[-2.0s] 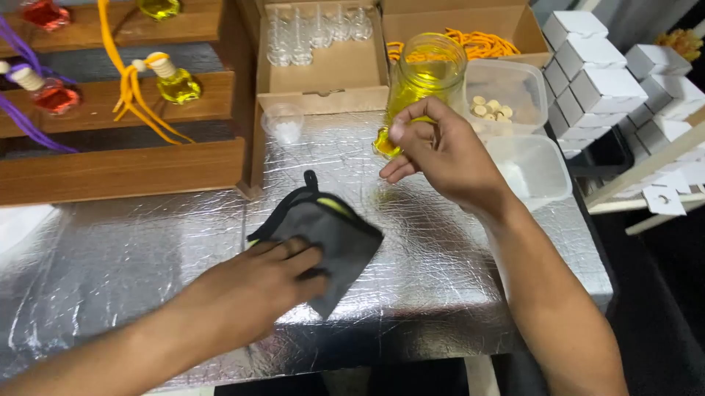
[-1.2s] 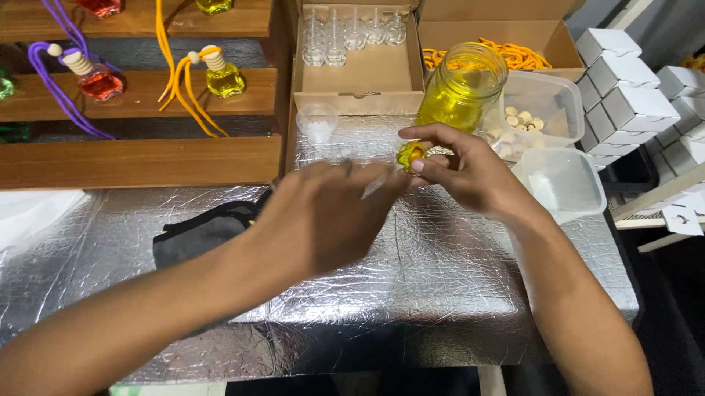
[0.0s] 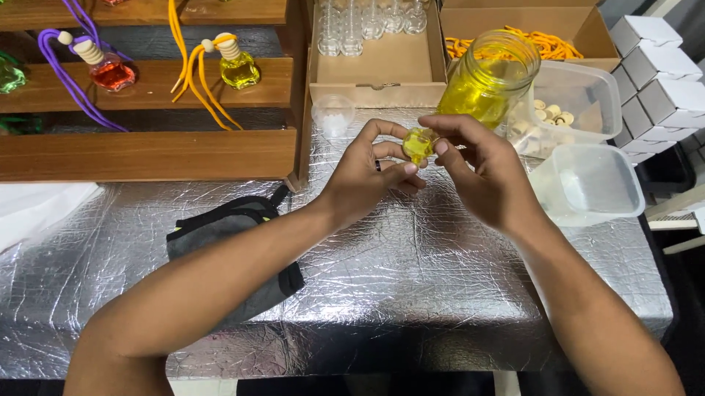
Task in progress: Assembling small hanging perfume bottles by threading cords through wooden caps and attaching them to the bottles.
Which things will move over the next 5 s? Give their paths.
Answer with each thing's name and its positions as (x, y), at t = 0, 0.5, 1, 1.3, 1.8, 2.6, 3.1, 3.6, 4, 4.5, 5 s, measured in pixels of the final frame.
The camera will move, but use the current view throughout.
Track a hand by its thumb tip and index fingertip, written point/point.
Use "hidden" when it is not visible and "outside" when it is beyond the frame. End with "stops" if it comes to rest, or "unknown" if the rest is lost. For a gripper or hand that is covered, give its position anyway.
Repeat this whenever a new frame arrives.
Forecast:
small glass bottle of yellow perfume: (419, 145) (424, 145) (421, 145) (413, 148) (411, 146) (413, 151) (415, 154) (414, 158) (416, 158) (414, 160) (415, 164)
left hand: (414, 167)/(407, 134) (396, 144)/(405, 128) (409, 142)/(414, 121) (405, 140)/(419, 127) (408, 152)/(408, 126) (400, 152)/(408, 138) (408, 162)/(414, 139) (403, 171)/(413, 145) (406, 169)/(410, 153) (409, 172)/(410, 149) (405, 176)/(409, 163)
right hand: (442, 143)/(426, 116) (432, 154)/(426, 125) (421, 165)/(416, 149) (425, 168)/(412, 154) (415, 175)/(418, 155) (428, 167)/(425, 146) (429, 155)/(426, 137) (426, 160)/(423, 142) (437, 154)/(443, 121) (589, 94)/(577, 91) (529, 117)/(518, 119)

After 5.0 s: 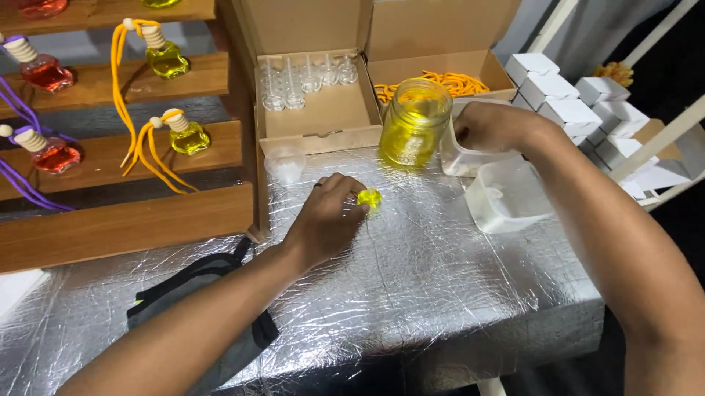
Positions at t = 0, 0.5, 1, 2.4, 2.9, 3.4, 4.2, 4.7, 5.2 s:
wooden bottle cap: hidden (480, 106) (380, 193) hidden hidden (350, 182) (345, 171) (356, 176) (355, 176)
orange cord: hidden hidden hidden (446, 38) outside (372, 161) (392, 229) (397, 236) (392, 236)
left hand: (362, 210)/(365, 198) (369, 217)/(371, 187) (386, 217)/(381, 180) (357, 185)/(365, 189) (359, 182)/(359, 184) (345, 173)/(351, 179) (333, 162)/(347, 152) (355, 175)/(361, 155) (355, 182)/(362, 156)
right hand: (458, 144)/(450, 147) (478, 115)/(484, 110) (387, 204)/(379, 195) (470, 23)/(458, 2) outside (387, 220)/(376, 221) (380, 184)/(372, 183) (387, 192)/(383, 197) (386, 194)/(381, 200)

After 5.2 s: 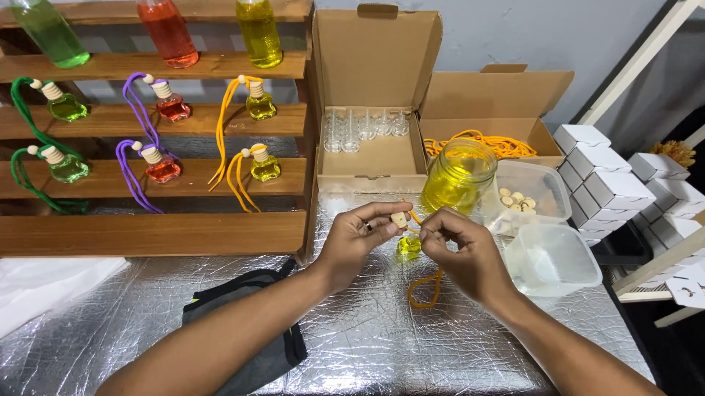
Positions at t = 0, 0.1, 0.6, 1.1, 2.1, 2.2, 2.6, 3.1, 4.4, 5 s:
wooden bottle cap: (399, 219) (398, 218) (399, 220) (403, 224) (403, 216) (402, 217) (402, 224) (404, 224) (406, 222) (419, 218)
orange cord: (426, 279) (426, 279) (424, 278) (424, 276) (422, 265) (422, 264) (421, 267) (421, 268) (419, 226) (432, 223)
left hand: (398, 224)/(407, 202) (398, 223)/(407, 201) (397, 223)/(408, 200) (409, 234)/(410, 208) (403, 226)/(396, 205) (402, 226)/(396, 207) (400, 223)/(399, 213) (396, 219)/(398, 218) (397, 220)/(398, 215) (385, 229)/(404, 215)
right hand: (425, 239)/(420, 244) (425, 239)/(420, 244) (423, 239)/(416, 243) (421, 232)/(416, 238) (417, 229)/(410, 208) (417, 227)/(413, 205) (411, 232)/(401, 212) (414, 233)/(407, 216) (414, 233)/(407, 216) (417, 229)/(414, 207)

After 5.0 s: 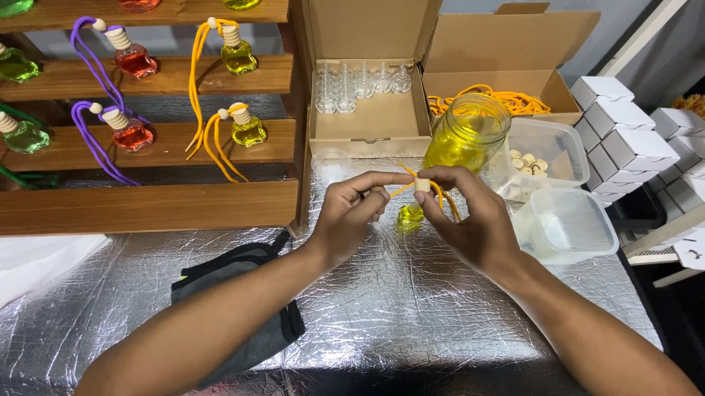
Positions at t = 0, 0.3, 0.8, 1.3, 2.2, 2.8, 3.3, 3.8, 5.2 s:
wooden bottle cap: (422, 185) (428, 180) (420, 187) (429, 180) (427, 182) (422, 186) (423, 185) (422, 200) (420, 188)
orange cord: (436, 190) (440, 184) (434, 192) (442, 184) (441, 184) (435, 187) (436, 185) (407, 203) (437, 235)
left hand: (384, 198)/(406, 182) (382, 205)/(412, 178) (401, 195)/(408, 182) (389, 208)/(411, 178) (392, 208)/(409, 178) (394, 186)/(404, 166) (394, 201)/(407, 181) (413, 197)/(431, 186) (399, 198)/(408, 185)
right hand: (420, 197)/(417, 172) (428, 191)/(425, 167) (421, 197)/(417, 174) (426, 192)/(424, 168) (426, 193)/(424, 168) (421, 195)/(419, 171) (422, 195)/(419, 170) (419, 213)/(419, 183) (420, 199)/(419, 173)

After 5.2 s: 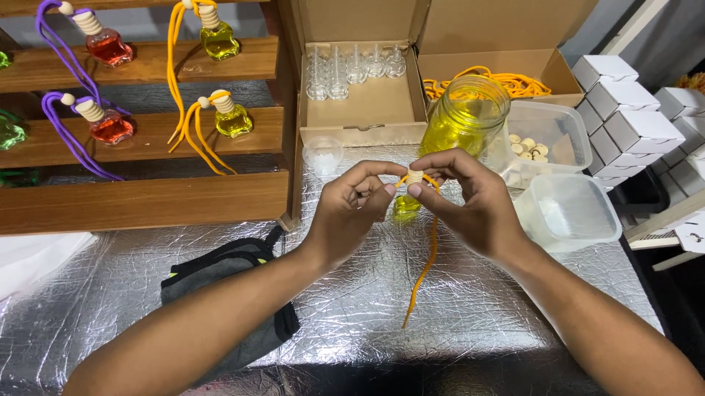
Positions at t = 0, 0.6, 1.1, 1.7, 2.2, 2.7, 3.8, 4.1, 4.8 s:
wooden bottle cap: (414, 177) (413, 180) (410, 183) (414, 185) (408, 194) (416, 190) (420, 181) (427, 169) (411, 185)
orange cord: (433, 225) (424, 220) (420, 223) (412, 226) (418, 231) (413, 234) (422, 249) (423, 241) (420, 249)
left hand: (392, 188)/(402, 174) (390, 178)/(397, 162) (394, 182)/(400, 173) (390, 178)/(414, 168) (399, 190)/(416, 156) (416, 206)/(432, 185) (420, 304)/(415, 310) (417, 310)/(411, 311) (399, 192)/(399, 177)
right hand: (414, 189)/(413, 161) (413, 195)/(408, 165) (411, 196)/(406, 168) (410, 195)/(410, 168) (407, 209)/(404, 182) (424, 191)/(421, 175) (426, 175)/(423, 164) (436, 164)/(434, 152) (418, 181)/(417, 170)

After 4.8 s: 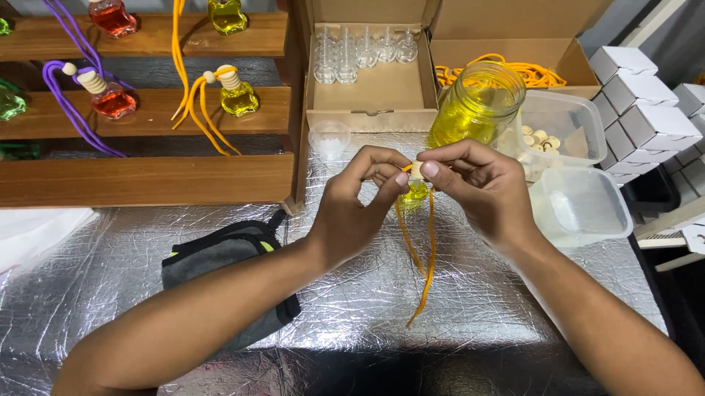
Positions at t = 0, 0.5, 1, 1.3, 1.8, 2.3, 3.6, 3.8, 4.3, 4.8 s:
wooden bottle cap: (418, 171) (423, 166) (428, 160) (411, 179) (447, 143) (444, 145) (434, 161) stops
orange cord: (424, 236) (423, 232) (426, 223) (416, 232) (439, 201) (435, 225) (429, 242) (429, 239) stops
left hand: (405, 177)/(407, 162) (399, 174)/(413, 154) (395, 174)/(413, 151) (393, 161)/(425, 159) (434, 243)/(451, 242) (428, 302)/(422, 307) (421, 336)/(404, 341) (422, 331)/(403, 339) (423, 331)/(401, 337) (436, 324)/(421, 330)
right hand: (425, 167)/(424, 155) (428, 163)/(427, 150) (435, 158)/(431, 146) (419, 176)/(415, 162) (455, 137)/(456, 123) (451, 138)/(454, 126) (444, 157)/(439, 146) (447, 151)/(444, 141) (449, 150)/(446, 141) (445, 152)/(439, 143)

